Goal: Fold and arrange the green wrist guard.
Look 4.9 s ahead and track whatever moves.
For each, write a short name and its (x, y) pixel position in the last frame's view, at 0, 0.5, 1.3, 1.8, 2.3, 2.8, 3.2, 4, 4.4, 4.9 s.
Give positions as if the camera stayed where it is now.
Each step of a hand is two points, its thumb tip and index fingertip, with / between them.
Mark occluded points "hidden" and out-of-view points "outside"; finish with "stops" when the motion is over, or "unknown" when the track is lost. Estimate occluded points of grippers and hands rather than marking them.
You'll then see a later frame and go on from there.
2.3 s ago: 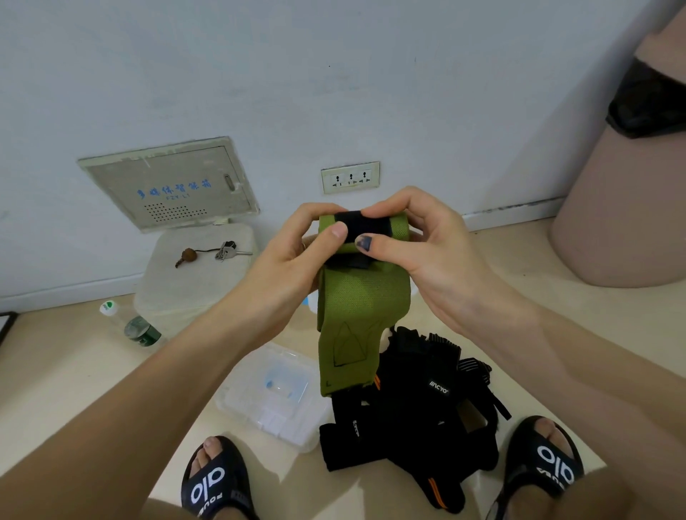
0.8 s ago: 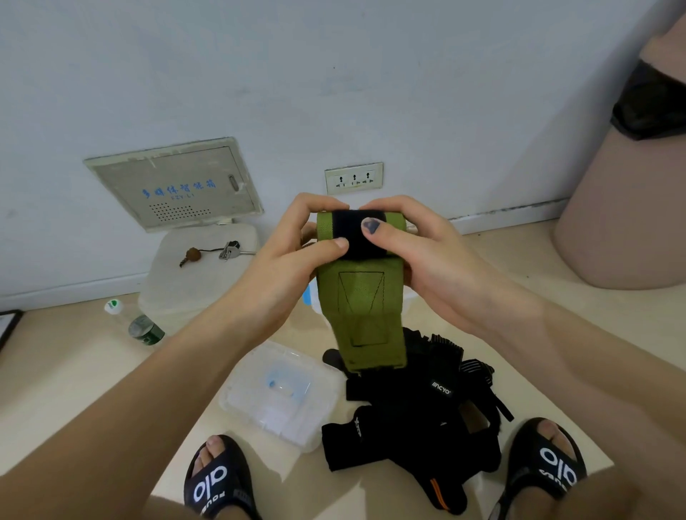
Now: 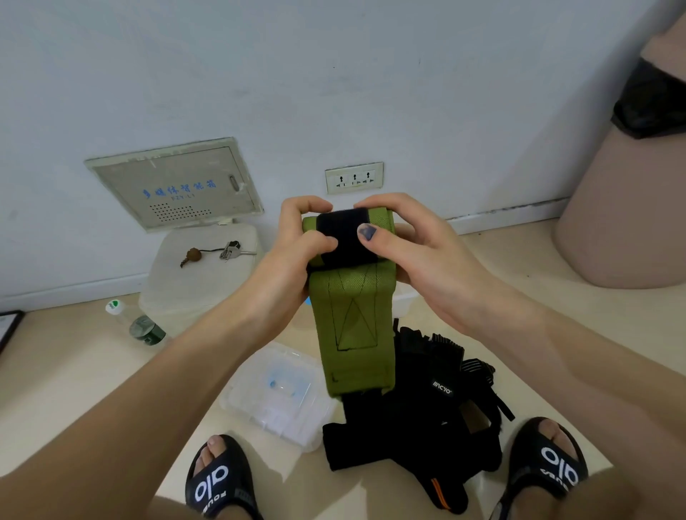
green wrist guard: (352, 277) (348, 294) (349, 280) (350, 274) (354, 269) (348, 266) (337, 248) (350, 268) (377, 279) (381, 285)
left hand: (332, 243)/(337, 210) (346, 226)/(342, 211) (332, 205)/(358, 224) (348, 232)/(343, 224) (338, 220)/(346, 228) (344, 235)/(341, 225) (333, 232)/(318, 205) (359, 268)/(356, 238) (360, 252)/(371, 253) (360, 251)/(361, 251)
right hand: (360, 228)/(353, 210) (361, 245)/(360, 210) (355, 246)/(354, 214) (348, 249)/(356, 205) (355, 254)/(353, 224) (356, 283)/(354, 228) (355, 277)/(369, 249) (393, 254)/(372, 242) (394, 210)/(397, 234) (378, 242)/(385, 257)

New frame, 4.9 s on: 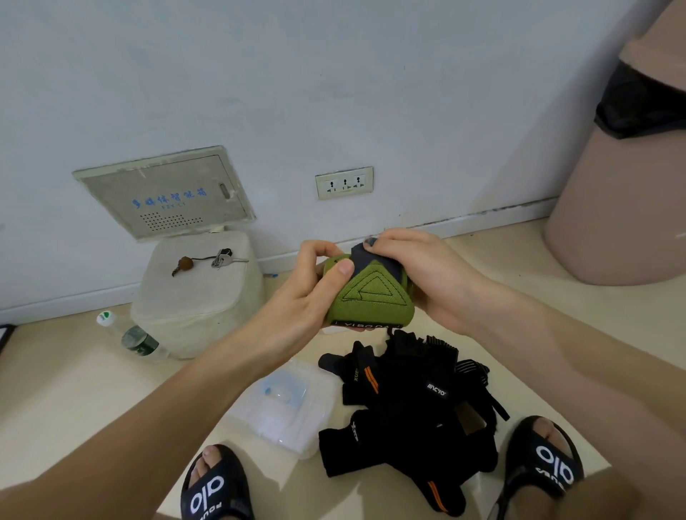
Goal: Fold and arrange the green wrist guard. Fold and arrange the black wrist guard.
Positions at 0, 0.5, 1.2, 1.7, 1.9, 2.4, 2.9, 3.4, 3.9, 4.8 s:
green wrist guard: (369, 289) (414, 319) (485, 339) (513, 354) (515, 368) (512, 366) (520, 375) stops
black brace with white logo: (436, 386) (436, 386) (436, 386) (437, 382) (433, 390) (432, 383) (362, 425) outside stops
black support sleeve: (350, 448) (350, 448) (350, 448) (350, 448) (350, 448) (350, 448) (350, 448) (388, 436) (398, 427) (368, 457)
left hand: (345, 257)/(347, 256) (410, 295)/(431, 284) (483, 309)/(487, 319) (451, 391)/(429, 357) (438, 399)/(427, 365) (428, 374)/(421, 353) (363, 385)/(370, 385) (377, 434)/(381, 438) (402, 434)/(386, 384) (360, 498)/(356, 457)
right hand: (364, 247)/(371, 262) (417, 298)/(398, 294) (485, 354)/(490, 333) (505, 352)/(530, 357) (508, 371)/(529, 375) (514, 379)/(528, 377) (482, 426)/(489, 430) (428, 469)/(424, 423) (419, 441)/(428, 403) (418, 445)/(423, 461)

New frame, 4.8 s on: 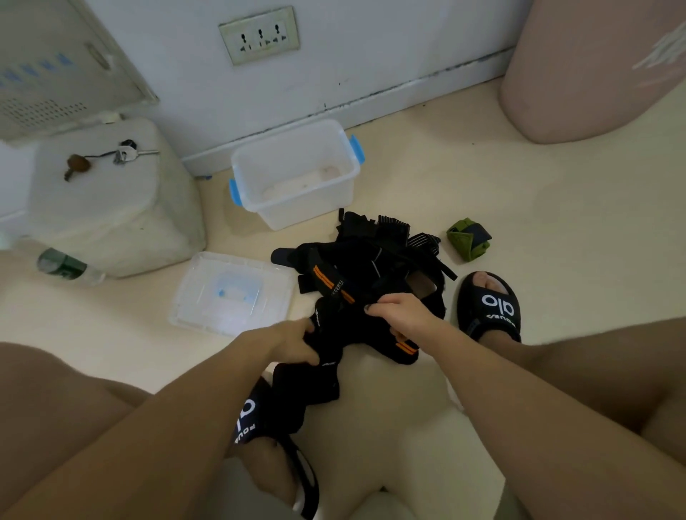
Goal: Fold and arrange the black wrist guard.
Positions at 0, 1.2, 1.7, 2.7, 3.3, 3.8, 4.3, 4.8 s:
black wrist guard with orange stripes: (330, 283) (353, 303) (365, 320) (341, 306) (412, 379) (377, 399) stops
black support sleeve: (330, 335) (324, 324) (314, 310) (332, 360) (301, 365) (317, 384) (342, 411) (342, 411)
left hand: (317, 362)/(312, 332) (298, 296)/(305, 296) (280, 288)/(285, 287) (311, 294)/(311, 303) (281, 316)/(281, 327) (268, 372)/(265, 368) (260, 346)/(256, 345) (298, 331)/(302, 293)
right hand: (367, 309)/(373, 322) (386, 296)/(385, 282) (423, 290)/(440, 275) (370, 302)/(366, 281) (388, 303)/(394, 314) (405, 360)/(403, 352) (371, 331)/(366, 304) (362, 330)/(364, 326)

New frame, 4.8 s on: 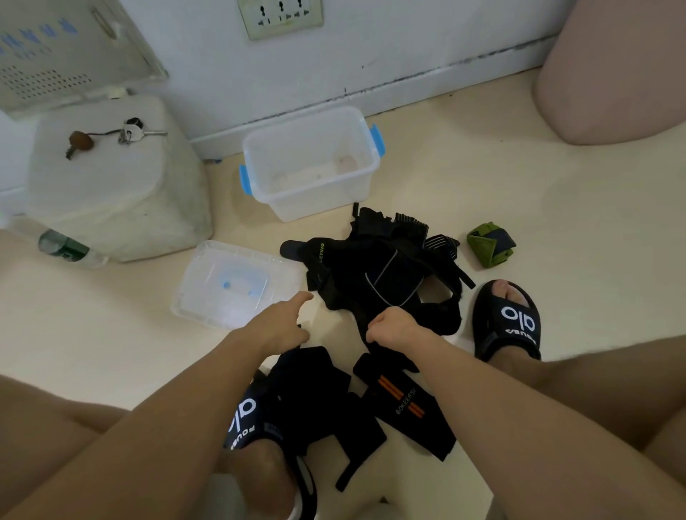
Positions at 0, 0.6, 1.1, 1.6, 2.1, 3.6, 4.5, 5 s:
black XUEYING wrist guard: (318, 252) (320, 265) (316, 284) (304, 287) (307, 262) (369, 117) (314, 151) (344, 148)
left hand: (305, 334)/(311, 293) (361, 308)/(340, 320) (302, 335)/(330, 314) (298, 304)/(305, 298) (278, 263)/(278, 260) (222, 182)/(238, 175) (248, 57)/(268, 66) (209, 64)/(221, 39)
right hand: (372, 337)/(374, 332) (359, 313)/(366, 333) (407, 407)/(390, 368) (399, 338)/(388, 323) (353, 288)/(351, 252) outside (298, 112)/(270, 94) (304, 48)/(274, 34)

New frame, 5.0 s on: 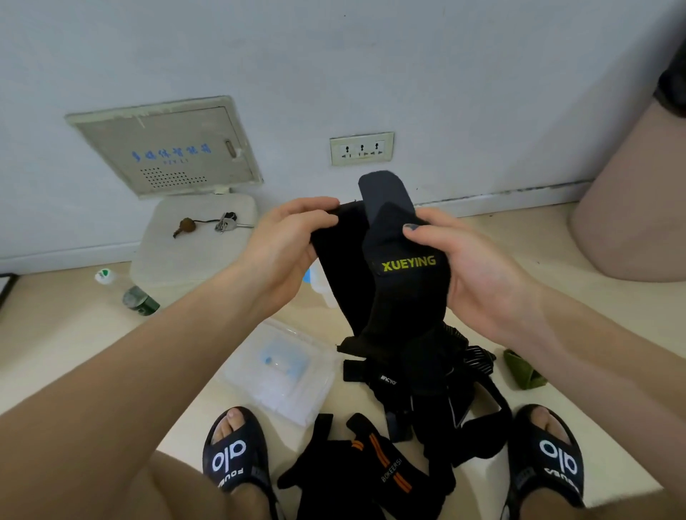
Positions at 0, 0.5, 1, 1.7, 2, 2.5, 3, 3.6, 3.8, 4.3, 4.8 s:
black XUEYING wrist guard: (405, 273) (423, 278) (397, 295) (390, 291) (388, 290) (390, 294) (388, 295) (375, 277) (376, 277) (367, 283) (357, 267)
left hand: (327, 223)/(339, 209) (327, 208)/(333, 190) (352, 218)/(369, 204) (346, 196)/(369, 191) (348, 199)/(370, 192) (353, 203)/(373, 194) (361, 209)/(373, 195) (346, 193)/(356, 178) (351, 190)/(362, 175) (358, 198)/(359, 175) (334, 187)/(334, 174)
right hand: (403, 233)/(383, 222) (422, 227)/(406, 232) (400, 234)/(377, 241) (393, 237)/(374, 249) (390, 239)/(372, 249) (393, 240)/(372, 250) (393, 241)/(370, 254) (383, 256)/(389, 265) (375, 251)/(393, 216) (378, 256)/(374, 262) (365, 275)/(364, 267)

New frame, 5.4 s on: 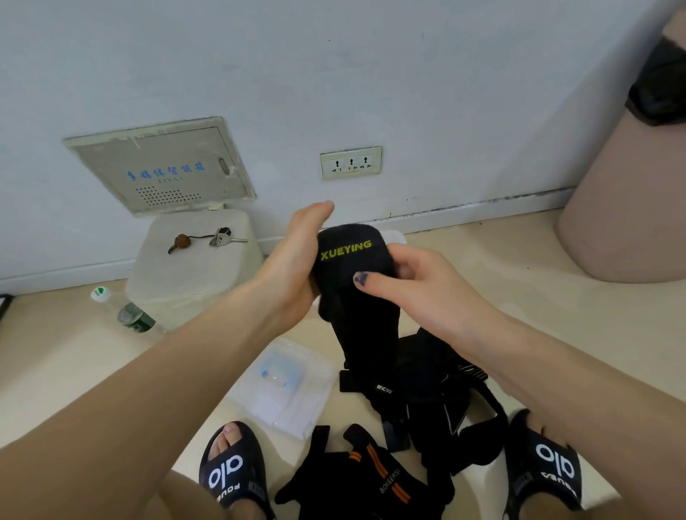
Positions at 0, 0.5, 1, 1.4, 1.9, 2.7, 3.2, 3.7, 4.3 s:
black XUEYING wrist guard: (357, 281) (362, 284) (357, 287) (368, 296) (381, 295) (389, 262) (377, 239) (361, 226) (368, 226)
left hand: (338, 203)/(345, 222) (327, 207)/(332, 195) (325, 211)/(334, 198) (337, 228)/(342, 204) (349, 237)/(360, 218) (362, 246)/(362, 252) (352, 217)/(341, 212) (337, 171)/(323, 170) (343, 203)/(302, 181)
right hand: (362, 278)/(355, 274) (369, 256)/(372, 273) (362, 264)/(355, 271) (366, 274)/(363, 264) (375, 261)/(370, 253) (399, 228)/(382, 241) (394, 222)/(396, 233) (385, 192)/(386, 202) (408, 168)/(397, 176)

